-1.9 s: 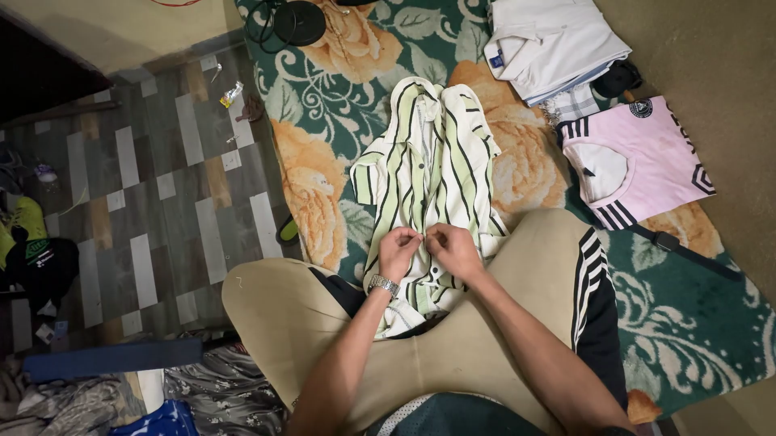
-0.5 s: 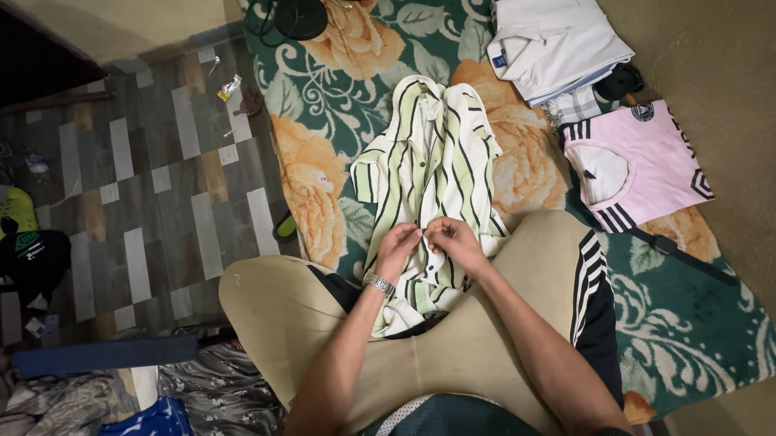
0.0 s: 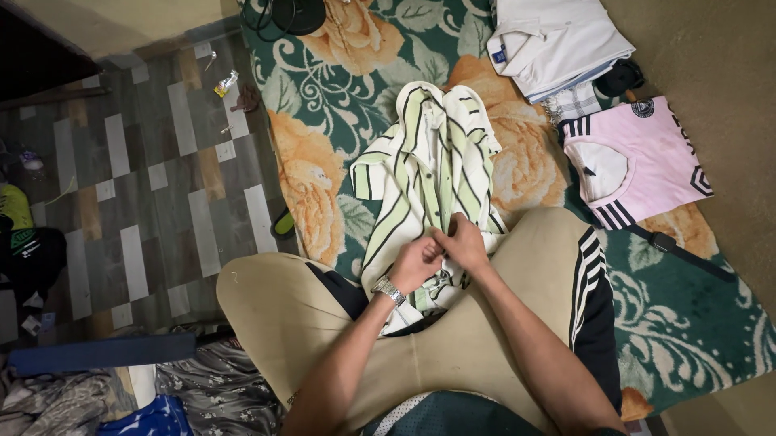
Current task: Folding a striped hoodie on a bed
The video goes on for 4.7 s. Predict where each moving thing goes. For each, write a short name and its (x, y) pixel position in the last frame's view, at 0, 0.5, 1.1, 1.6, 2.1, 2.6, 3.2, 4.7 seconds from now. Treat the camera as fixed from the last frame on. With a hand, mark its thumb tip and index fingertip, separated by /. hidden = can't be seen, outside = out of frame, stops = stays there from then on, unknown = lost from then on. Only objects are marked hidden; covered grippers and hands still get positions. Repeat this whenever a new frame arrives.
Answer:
left hand: (444, 259)/(440, 253) (421, 229)/(416, 226) (425, 234)/(424, 229) (418, 229)/(417, 225) (419, 229)/(418, 225) (418, 229)/(417, 225) (427, 230)/(425, 227) (416, 229)/(414, 225)
right hand: (431, 231)/(448, 233) (422, 248)/(430, 243) (436, 228)/(437, 228) (428, 227)/(435, 226) (427, 230)/(430, 226) (429, 232)/(426, 228) (423, 232)/(430, 235) (425, 233)/(425, 226)

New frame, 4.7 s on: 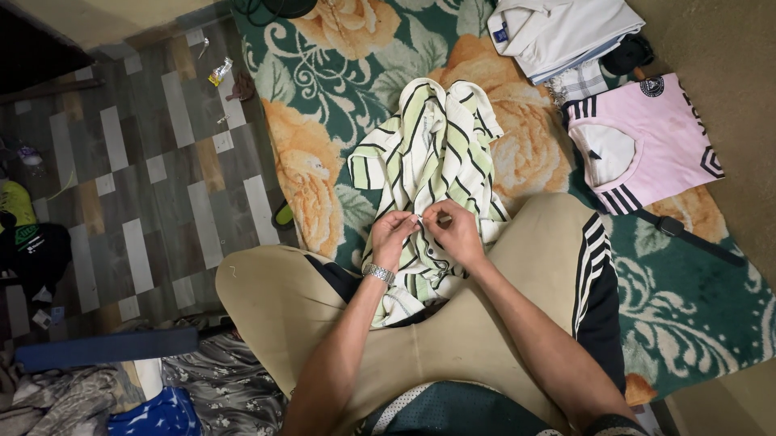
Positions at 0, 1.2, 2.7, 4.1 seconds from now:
left hand: (415, 218)/(413, 214) (417, 214)/(415, 210) (420, 216)/(414, 210) (446, 270)/(437, 269)
right hand: (424, 222)/(425, 215) (422, 217)/(427, 210) (428, 220)/(424, 217) (441, 219)/(443, 220)

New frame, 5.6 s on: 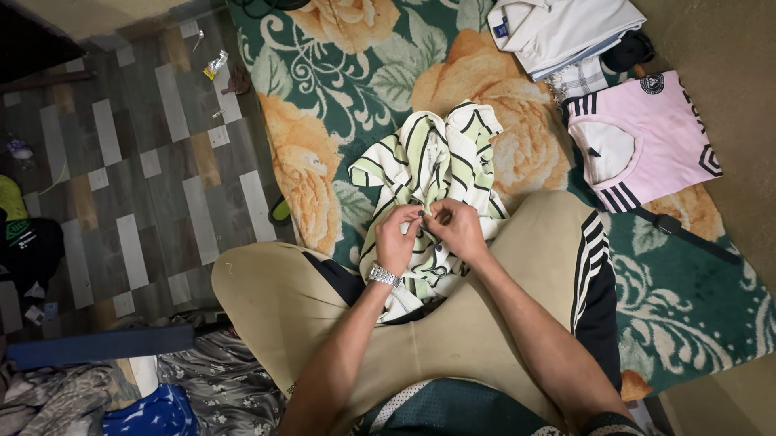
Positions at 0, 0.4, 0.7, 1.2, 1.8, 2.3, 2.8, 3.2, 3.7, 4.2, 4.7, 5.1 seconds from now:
green and white striped shirt: (428, 197) (428, 198) (429, 197) (429, 198) (428, 197) (429, 197) (427, 199) (429, 211) (430, 216) stops
left hand: (419, 219)/(420, 207) (420, 215)/(421, 210) (421, 216)/(422, 210) (428, 220)/(428, 210) (422, 217)/(418, 215) (419, 213)/(424, 214) (431, 226)/(431, 214) (451, 258)/(453, 248) (403, 204)/(403, 195) (423, 215)/(422, 214) (392, 203)/(396, 214) (393, 223)/(391, 205)
right hand: (421, 218)/(429, 217) (425, 218)/(429, 216) (428, 218)/(424, 215) (427, 223)/(429, 219) (426, 224)/(430, 223) (424, 220)/(423, 219) (432, 207)/(433, 205) (448, 199)/(450, 197) (464, 215)/(466, 182) (444, 215)/(455, 168) (481, 192)/(475, 196) (473, 213)/(468, 189)

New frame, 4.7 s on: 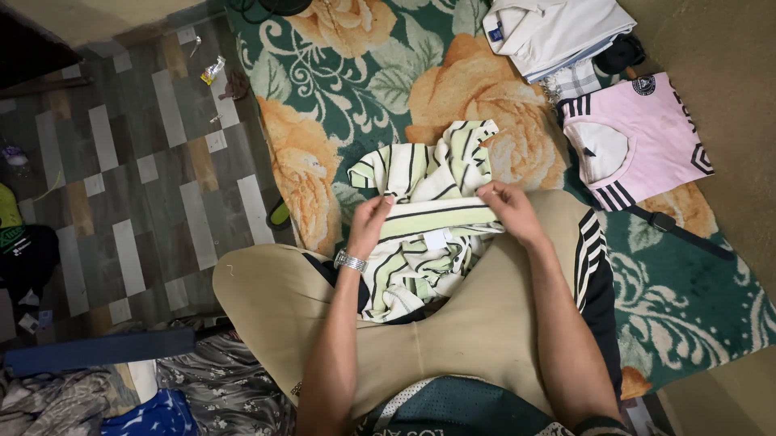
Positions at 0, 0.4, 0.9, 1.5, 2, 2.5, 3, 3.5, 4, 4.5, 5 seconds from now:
green and white striped shirt: (427, 217) (426, 215) (429, 214) (430, 213) (430, 213) (430, 214) (424, 218) (428, 219) (407, 205) outside (404, 68)
left hand: (391, 201)/(395, 212) (392, 222)/(390, 203) (427, 245)/(417, 223) (398, 246)/(413, 217) (380, 240)/(381, 224) (403, 270)/(395, 256) (376, 192)/(380, 204) (405, 192)/(400, 198) (203, 182)/(217, 181) outside (278, 148)/(279, 165)
right hand: (479, 189)/(473, 193) (471, 210)/(465, 187) (491, 197)/(488, 172) (499, 214)/(495, 171) (496, 213)/(500, 183) (469, 270)/(486, 241) (456, 162)/(462, 193) (461, 172)/(468, 191) (694, 115)/(673, 140) outside (571, 125)/(556, 142)

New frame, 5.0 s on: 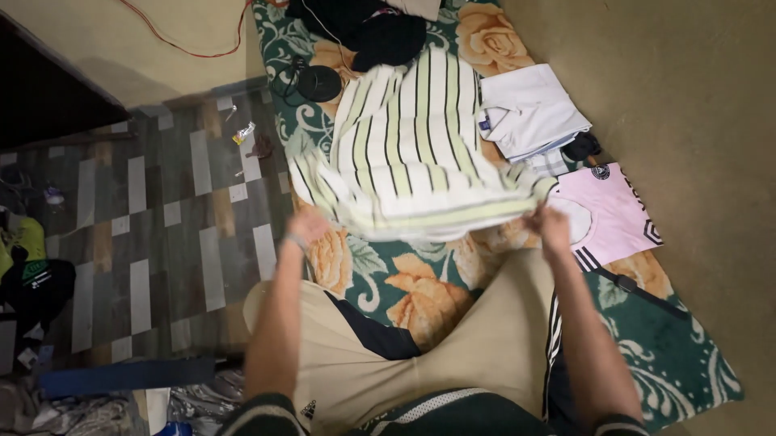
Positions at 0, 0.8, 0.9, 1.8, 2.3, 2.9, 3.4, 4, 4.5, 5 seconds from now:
green and white striped shirt: (412, 154) (406, 162) (406, 161) (408, 160) (412, 158) (416, 162) (412, 178) (419, 174) (421, 272) (416, 61)
left hand: (308, 206)/(308, 220) (358, 223)/(330, 208) (360, 223)/(343, 202) (363, 220)/(348, 219) (364, 222)/(354, 224) (322, 227)/(322, 227) (313, 258)/(318, 262) (306, 233)/(305, 240) (126, 300)/(152, 282) outside
right hand: (540, 200)/(530, 213) (522, 222)/(516, 232) (521, 221)/(515, 233) (518, 221)/(512, 231) (518, 221)/(513, 231) (524, 224)/(517, 232) (536, 228)/(534, 240) (541, 220)/(534, 223) (687, 243)/(667, 220) outside

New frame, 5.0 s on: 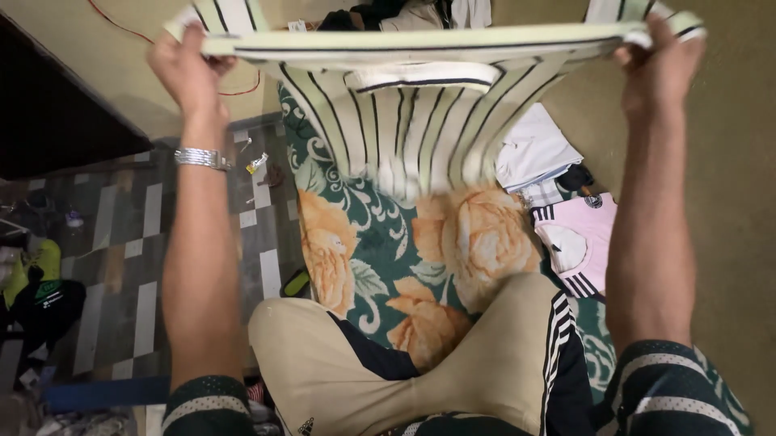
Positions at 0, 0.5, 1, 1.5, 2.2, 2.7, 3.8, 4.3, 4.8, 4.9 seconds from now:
green and white striped shirt: (418, 97) (411, 161) (417, 210) (411, 257) (385, 290) (381, 283) (353, 299) (353, 300) (346, 300) (345, 300)
left hand: (196, 28)/(202, 25) (282, 203)/(280, 209) (275, 264)/(284, 271) (244, 330)/(250, 328) (295, 384)/(292, 372) (462, 357)/(478, 375) (322, 392)/(336, 387) (319, 379)/(330, 373) (291, 364)/(300, 363) (295, 368)/(299, 372)
right hand: (650, 15)/(664, 23) (543, 197)/(548, 209) (550, 257)/(556, 258) (591, 329)/(582, 334) (468, 337)/(474, 317) (480, 341)/(473, 329) (466, 241)/(462, 242) (480, 250)/(487, 265) (467, 257)/(470, 278) (470, 255)/(477, 274)

